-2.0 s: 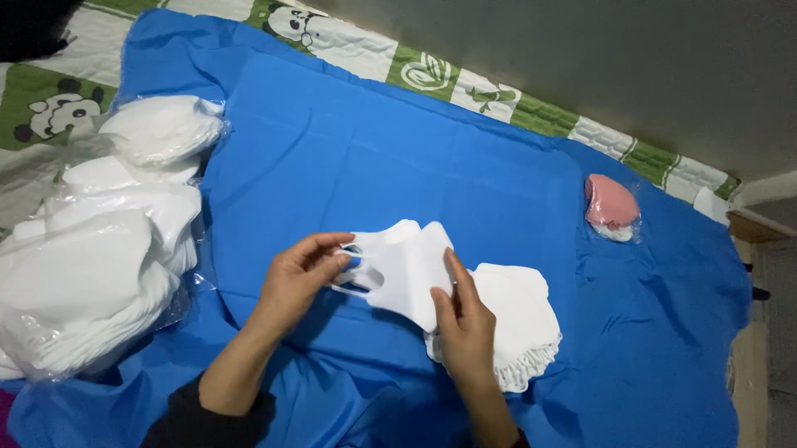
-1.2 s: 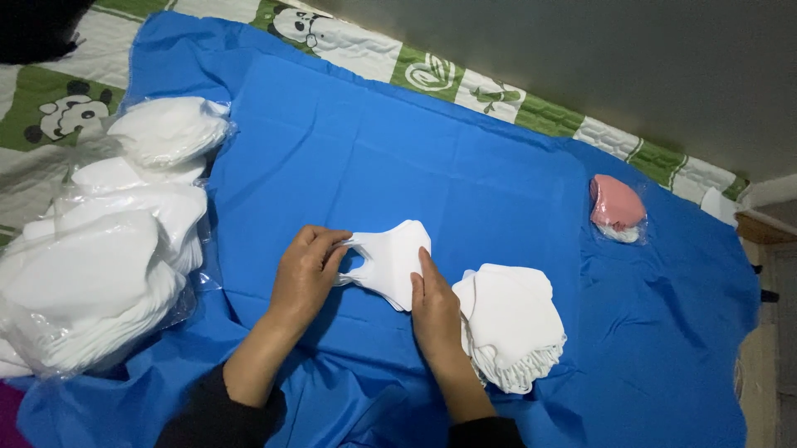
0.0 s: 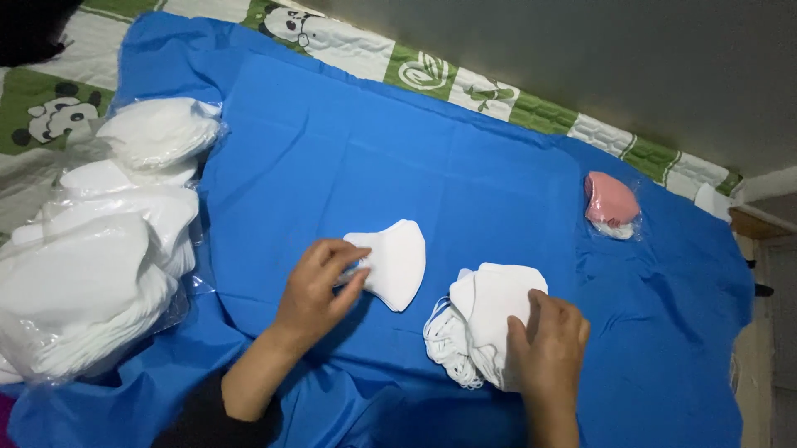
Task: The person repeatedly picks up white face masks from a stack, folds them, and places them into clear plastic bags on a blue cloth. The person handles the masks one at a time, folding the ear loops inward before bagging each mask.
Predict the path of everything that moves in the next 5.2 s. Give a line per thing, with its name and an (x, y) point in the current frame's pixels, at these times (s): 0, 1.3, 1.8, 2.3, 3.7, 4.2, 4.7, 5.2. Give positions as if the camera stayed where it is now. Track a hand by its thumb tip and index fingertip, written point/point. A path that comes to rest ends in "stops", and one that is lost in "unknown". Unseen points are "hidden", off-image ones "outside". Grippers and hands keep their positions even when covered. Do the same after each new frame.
white face mask: (503, 309) (401, 277) (398, 261) (390, 261) (392, 254) (392, 254) hidden hidden
white face mask: hidden (514, 306) (514, 306) (514, 306) (503, 304) (445, 333) (394, 267) (391, 260)
left hand: (365, 273)/(366, 252) (367, 284)/(366, 243) (333, 254)/(329, 236) (335, 258)/(340, 239) (407, 333)/(419, 321) (416, 354)/(409, 264) (334, 253)/(337, 233) (337, 254)/(348, 241)
right hand: (514, 325)/(533, 297) (423, 298)/(451, 249) (428, 280)/(444, 241) (413, 279)/(420, 249) (511, 323)/(537, 298) (480, 342)/(479, 337) (425, 282)/(435, 251) (422, 275)/(426, 251)

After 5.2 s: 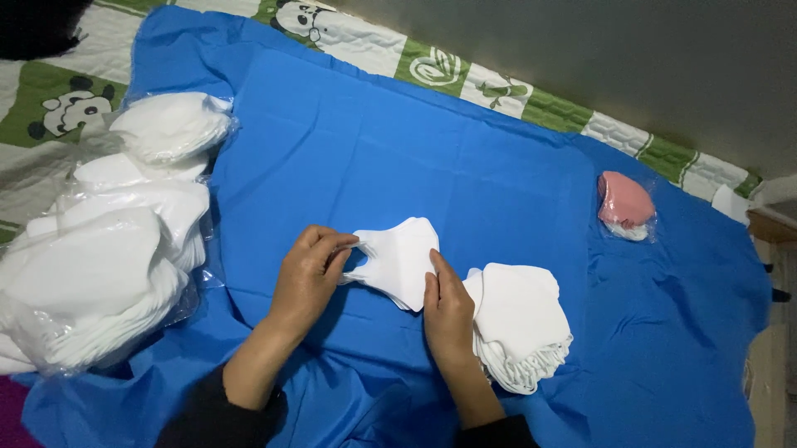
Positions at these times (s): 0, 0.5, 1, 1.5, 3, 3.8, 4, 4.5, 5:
white face mask: (522, 310) (522, 310) (522, 310) (513, 307) (402, 262) (399, 263) (398, 263) (401, 256) (401, 256)
left hand: (346, 253)/(357, 240) (344, 253)/(356, 240) (355, 257)/(347, 218) (397, 300)/(405, 281) (345, 250)/(351, 239) (344, 255)/(352, 241) (342, 255)/(348, 242) (360, 262)/(353, 224) (411, 317)/(419, 305)
right hand: (431, 275)/(435, 251) (423, 279)/(428, 254) (418, 300)/(431, 266) (522, 321)/(546, 295) (429, 281)/(434, 253) (419, 283)/(428, 257) (417, 284)/(428, 254) (475, 307)/(490, 273) (518, 324)/(541, 296)

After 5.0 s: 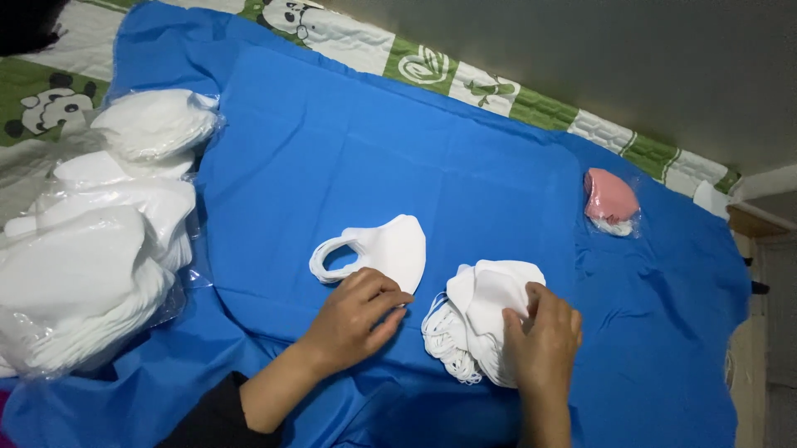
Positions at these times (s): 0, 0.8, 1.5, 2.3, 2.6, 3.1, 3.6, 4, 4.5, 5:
white face mask: (502, 302) (425, 306) (396, 258) (388, 258) (388, 258) (393, 256) (393, 256) (393, 256) hidden hidden
white face mask: hidden (511, 300) (511, 300) (511, 300) (511, 300) (502, 302) (500, 303) (458, 333) (403, 259) (395, 262)
left hand: (402, 312)/(410, 301) (393, 320)/(402, 302) (338, 244)/(346, 231) (329, 252)/(341, 252) (328, 256)/(341, 255) (365, 272)/(364, 259) (369, 274)/(371, 262) (389, 313)/(399, 271) (346, 254)/(348, 231) (342, 251)/(352, 241)
right hand: (508, 318)/(530, 290) (454, 318)/(461, 283) (420, 273)/(427, 244) (410, 278)/(417, 244) (413, 283)/(417, 243) (521, 314)/(539, 289) (517, 314)/(532, 290) (480, 351)/(477, 339) (427, 287)/(432, 256) (422, 285)/(429, 256)

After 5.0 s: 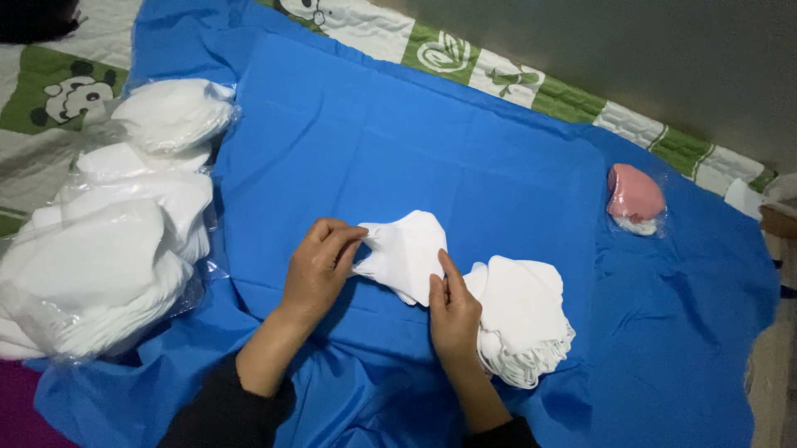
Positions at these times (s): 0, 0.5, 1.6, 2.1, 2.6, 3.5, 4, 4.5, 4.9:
white face mask: (523, 302) (523, 302) (519, 296) (520, 293) (467, 316) (415, 260) (416, 261) (423, 253) (423, 253)
white face mask: hidden hidden hidden hidden (570, 311) (570, 311) (570, 311) (570, 311) (536, 293)
left hand: (355, 243)/(366, 233) (353, 239)/(361, 231) (356, 257)/(357, 239) (356, 255)/(363, 240) (394, 316)/(385, 240) (352, 252)/(360, 242) (360, 253)/(361, 238) (361, 257)/(357, 228) (363, 259)/(360, 233)
right hand: (436, 279)/(443, 250) (425, 280)/(432, 253) (511, 314)/(542, 286) (510, 312)/(549, 288) (486, 324)/(486, 299) (431, 278)/(437, 254) (428, 279)/(435, 253) (446, 305)/(456, 275) (520, 308)/(549, 283)

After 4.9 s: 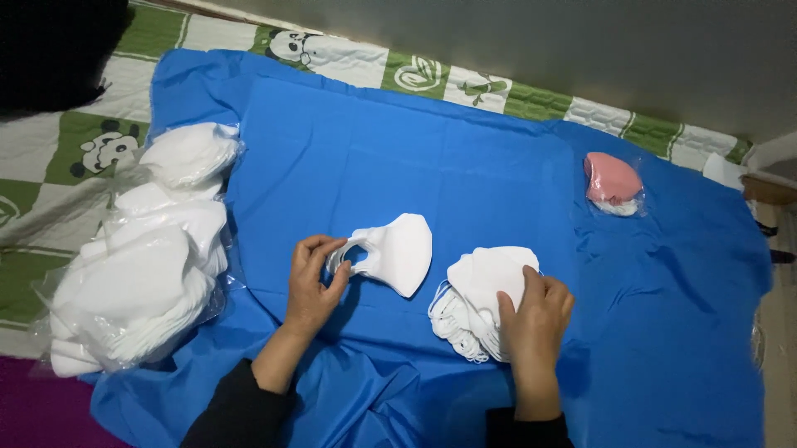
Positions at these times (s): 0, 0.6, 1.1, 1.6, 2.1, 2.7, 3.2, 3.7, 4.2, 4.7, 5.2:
white face mask: (498, 277) (497, 272) (459, 294) (388, 252) (383, 252) (389, 252) (388, 239) (388, 239) (388, 239) hidden hidden
white face mask: hidden hidden hidden (473, 273) (473, 273) (473, 273) (473, 273) (471, 273) (406, 288) (397, 263) (400, 260)
left hand: (349, 266)/(344, 243) (349, 265)/(349, 244) (372, 291)/(368, 250) (347, 250)/(345, 227) (345, 251)/(350, 241) (348, 254)/(349, 240) (349, 258)/(342, 229) (354, 262)/(350, 236) (378, 310)/(384, 251) (352, 259)/(353, 240) (346, 260)/(345, 232)
right hand: (503, 297)/(527, 270) (497, 293)/(521, 267) (462, 325)/(484, 275) (415, 276)/(423, 242) (414, 271)/(422, 245) (413, 272)/(427, 247) (475, 287)/(508, 253) (480, 294)/(512, 256) (433, 308)/(434, 283) (433, 275)/(435, 246) (437, 268)/(436, 246)

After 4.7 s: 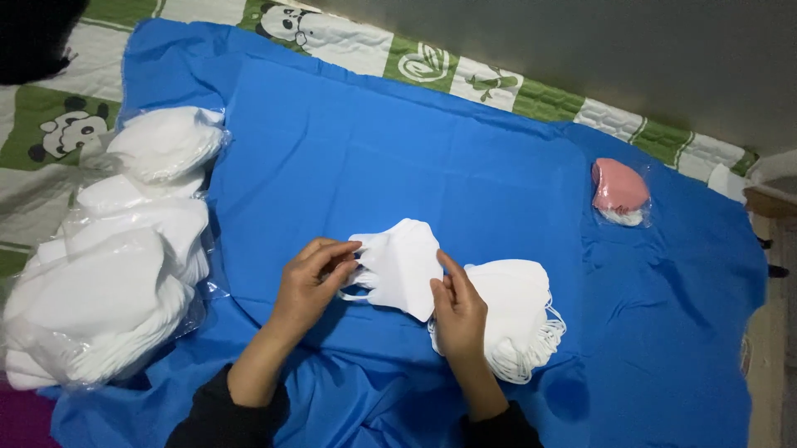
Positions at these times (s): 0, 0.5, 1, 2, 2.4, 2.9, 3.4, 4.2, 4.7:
stack of white face masks: (396, 233) (396, 233) (396, 233) (400, 305) (400, 336) (402, 343) (403, 344) (406, 341) (396, 333)
left hand: (355, 264)/(358, 244) (349, 265)/(349, 236) (349, 257)/(353, 235) (389, 317)/(393, 287) (384, 340)/(384, 309) (387, 347)/(389, 318) (389, 352)/(396, 320) (395, 349)/(400, 324) (377, 355)/(368, 322)
right hand: (438, 283)/(442, 254) (442, 277)/(442, 253) (427, 282)/(427, 256) (413, 331)/(428, 274) (409, 356)/(428, 305) (409, 363)/(441, 307) (407, 367)/(441, 314) (412, 364)/(446, 309) (414, 342)/(418, 314)

